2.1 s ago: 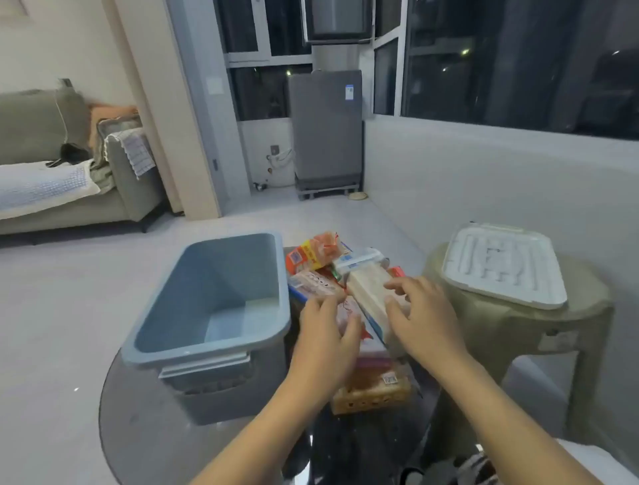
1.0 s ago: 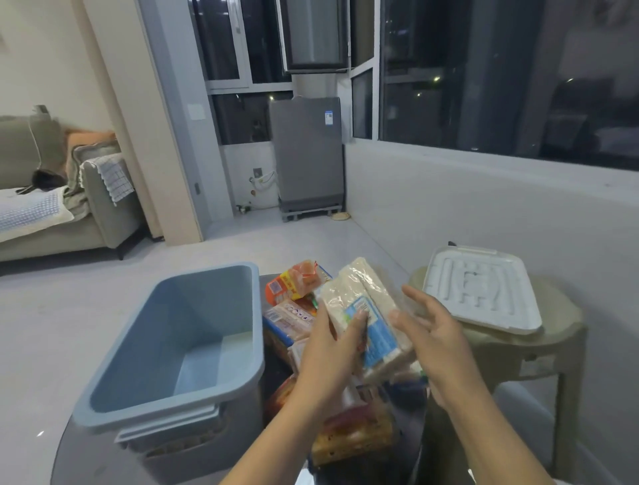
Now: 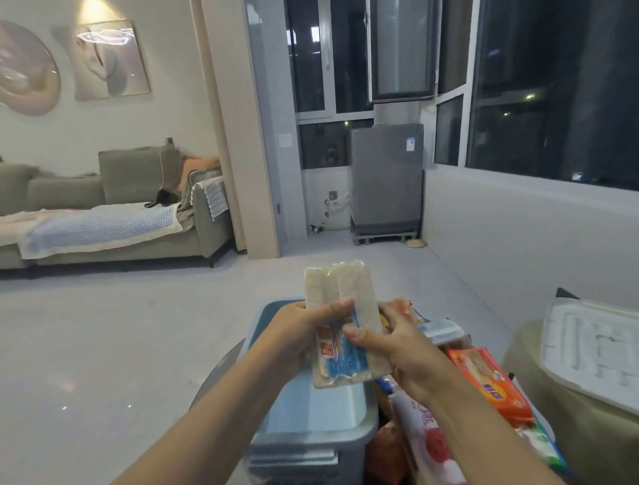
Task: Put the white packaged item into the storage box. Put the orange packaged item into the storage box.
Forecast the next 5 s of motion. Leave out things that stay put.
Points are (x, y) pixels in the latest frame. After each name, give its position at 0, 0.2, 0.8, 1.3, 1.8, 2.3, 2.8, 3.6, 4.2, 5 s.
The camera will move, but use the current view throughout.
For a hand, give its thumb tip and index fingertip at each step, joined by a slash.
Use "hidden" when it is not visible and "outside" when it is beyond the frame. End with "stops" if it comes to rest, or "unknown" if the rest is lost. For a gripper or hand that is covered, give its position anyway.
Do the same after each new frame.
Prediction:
white soap pack with blue label: (343, 323) (334, 313) (332, 312) (309, 335) (318, 375) (331, 373) (338, 370) (334, 379) stops
left hand: (356, 308)/(353, 316) (343, 297)/(343, 305) (336, 306)/(345, 314) (316, 310)/(311, 337) (335, 349)/(311, 360) (335, 347)/(307, 356) (334, 346)/(322, 362) (368, 298)/(371, 305) (396, 309)/(383, 308) (404, 298)/(397, 298)
right hand: (344, 337)/(348, 304) (332, 327)/(338, 294) (327, 324)/(337, 293) (327, 333)/(331, 321) (344, 337)/(346, 307) (347, 341)/(351, 311) (348, 337)/(357, 307) (394, 331)/(388, 323) (417, 319)/(418, 314) (416, 284)/(395, 304)

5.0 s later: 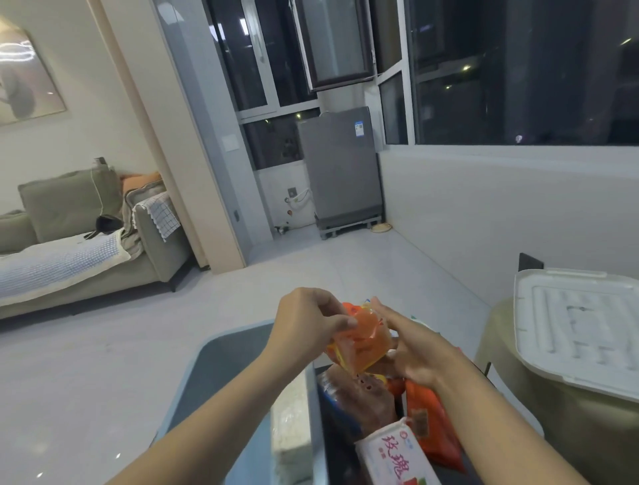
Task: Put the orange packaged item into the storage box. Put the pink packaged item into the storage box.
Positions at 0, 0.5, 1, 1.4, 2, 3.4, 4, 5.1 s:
orange and yellow Tide soap pack: (359, 338) (324, 333) (235, 378) (233, 404) (242, 432) (241, 426) stops
pink rose soap pack: (399, 462) (399, 462) (399, 462) (399, 462) (399, 462) (399, 462) (399, 462) outside
left hand: (356, 318)/(347, 320) (306, 324)/(292, 320) (218, 361)/(232, 367) (188, 389)/(187, 367) (182, 389)/(190, 365) (217, 373)/(217, 345) (411, 370)/(411, 344) (415, 439)/(397, 416)
right hand: (367, 300)/(350, 323) (333, 322)/(328, 303) (237, 355)/(248, 336) (211, 385)/(236, 353) (215, 417)/(250, 371) (274, 365)/(265, 354) (437, 376)/(428, 374) (441, 421)/(447, 376)

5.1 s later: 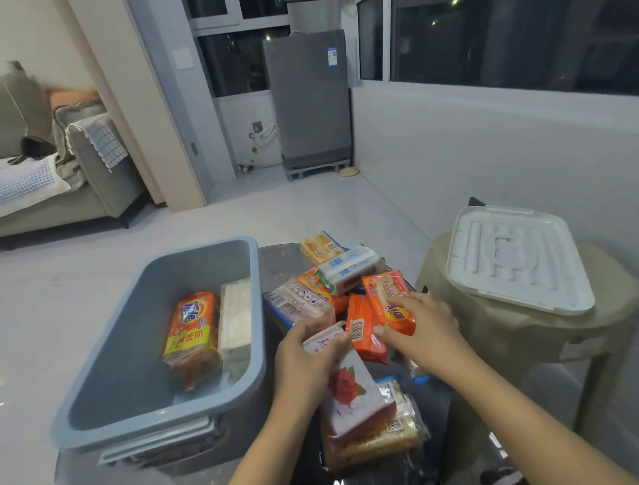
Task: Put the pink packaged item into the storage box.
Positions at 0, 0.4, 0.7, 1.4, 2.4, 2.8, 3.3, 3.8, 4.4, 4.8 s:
pink rose soap pack: (346, 382) (376, 346) (399, 319) (398, 287) (380, 269) (355, 269) (238, 283) (202, 320) (223, 356) (215, 346)
white, blue and green soap pack: (348, 268) (348, 268) (348, 268) (358, 260) (342, 264) (312, 253) (200, 269) (211, 378) (214, 388) (216, 394)
left hand: (348, 336)/(335, 320) (365, 296)/(358, 292) (336, 278)/(346, 284) (360, 278)/(351, 257) (344, 259)/(369, 258) (358, 257)/(339, 246) (235, 256)/(250, 290) (195, 294)/(217, 315) (222, 338)/(229, 364) (226, 323)/(225, 358)
right hand: (372, 323)/(383, 289) (366, 331)/(361, 305) (397, 299)/(397, 288) (406, 266)/(410, 264) (392, 245)/(373, 251) (373, 227)/(352, 235) (258, 223)/(255, 234) (203, 291)/(212, 289) (219, 323)/(230, 288) (232, 307)/(229, 285)

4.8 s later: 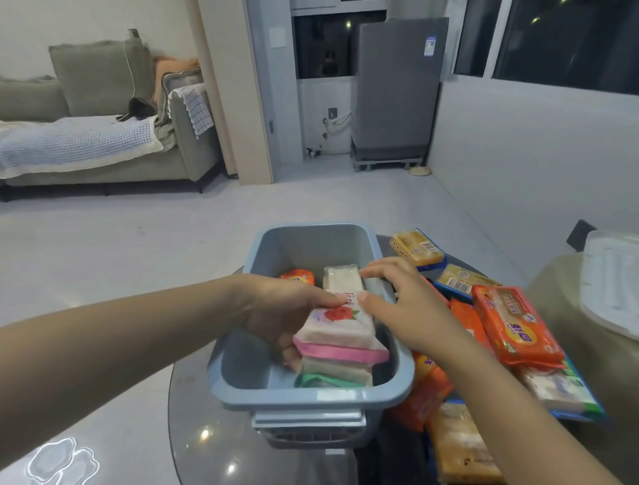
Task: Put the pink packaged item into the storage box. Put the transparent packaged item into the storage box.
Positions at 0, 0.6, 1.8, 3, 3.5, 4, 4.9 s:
pink rose soap pack: (339, 325) (352, 360) (359, 361) (351, 365) stops
transparent soap pack with blue edge: hidden hidden hidden (415, 299) (413, 297) (504, 271) (303, 313)
left hand: (350, 304)/(350, 340) (348, 359)/(358, 373) (354, 338)/(325, 371) (440, 310)/(403, 286) (417, 307)/(406, 287) (499, 279)/(487, 241) (302, 288)/(280, 268)
right hand: (358, 290)/(354, 266) (359, 281)/(356, 262) (368, 297)/(361, 265) (456, 296)/(441, 301) (431, 302)/(431, 323) (524, 282)/(507, 273) (309, 305)/(326, 301)

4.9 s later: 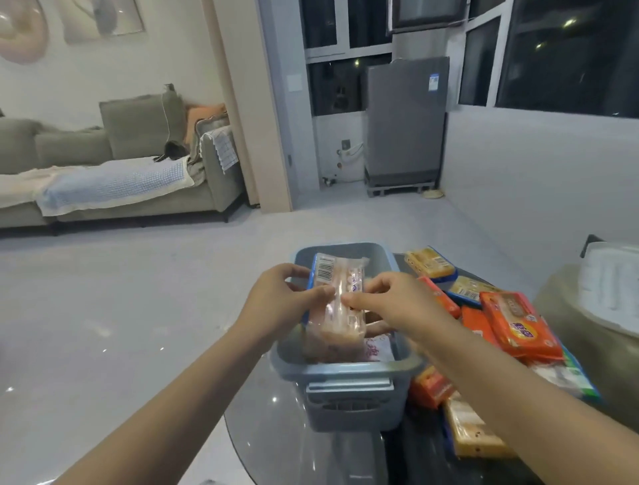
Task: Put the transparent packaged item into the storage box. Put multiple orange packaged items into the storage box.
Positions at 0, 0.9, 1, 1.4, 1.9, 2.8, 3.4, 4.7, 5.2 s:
transparent soap pack with blue edge: (335, 305) (328, 352) stops
orange soap pack: (432, 386) (432, 386) (432, 386) (432, 386) (432, 386) (441, 375) (448, 367) (490, 343) (553, 305)
orange soap pack: (520, 325) (520, 325) (520, 325) (520, 325) (520, 325) (520, 325) (520, 325) (532, 309) (569, 286)
left hand: (334, 288)/(316, 273) (316, 341)/(309, 332) (316, 346)/(309, 335) (317, 335)/(313, 331) (363, 291)/(367, 288) (475, 341)/(470, 322) (446, 339)/(435, 327) (470, 325)/(448, 309) (504, 289)/(479, 262)
right hand: (340, 300)/(352, 298) (331, 349)/(335, 342) (338, 352)/(336, 346) (340, 342)/(339, 338) (376, 289)/(362, 285) (474, 342)/(462, 333) (461, 354)/(462, 332) (511, 312)/(528, 302) (560, 299)/(554, 270)

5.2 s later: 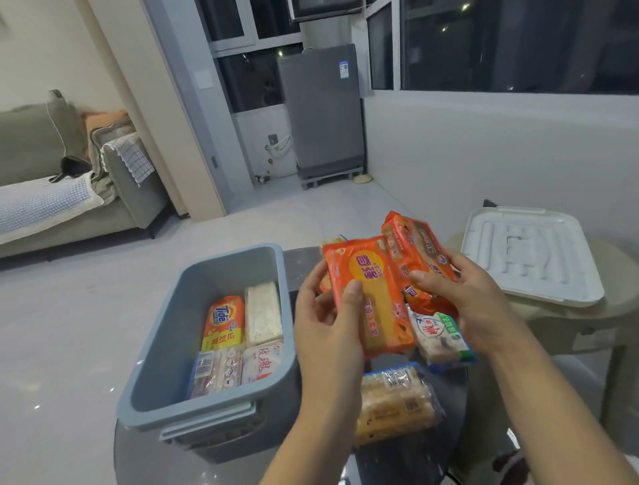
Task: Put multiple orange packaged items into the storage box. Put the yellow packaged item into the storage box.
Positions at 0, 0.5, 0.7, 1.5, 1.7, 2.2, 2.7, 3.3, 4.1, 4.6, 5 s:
orange soap pack: (369, 296) (244, 288) (245, 304) (257, 303) (260, 320) stops
orange soap pack: (420, 263) (335, 264) (303, 275) (285, 281) (288, 280) (267, 271) (256, 285) stops
large yellow soap pack: (393, 404) (393, 404) (393, 404) (393, 404) (393, 404) (393, 404) (393, 404) (393, 404) (393, 404) (393, 406) (385, 351)
left hand: (356, 279)/(333, 257) (234, 272)/(225, 263) (239, 292)/(244, 293) (264, 290)/(267, 296) (252, 258)/(252, 260) (260, 268)/(264, 262) (244, 281)/(247, 280) (241, 258)/(239, 252) (388, 330)/(386, 316) (398, 366)/(395, 375) (372, 322)/(375, 330)
right hand: (408, 279)/(415, 248) (340, 274)/(337, 253) (302, 284)/(305, 260) (284, 283)/(291, 265) (285, 280)/(294, 262) (279, 283)/(276, 255) (279, 298)/(279, 268) (296, 300)/(294, 266) (395, 319)/(387, 315) (398, 333)/(389, 327) (394, 323)/(391, 312)

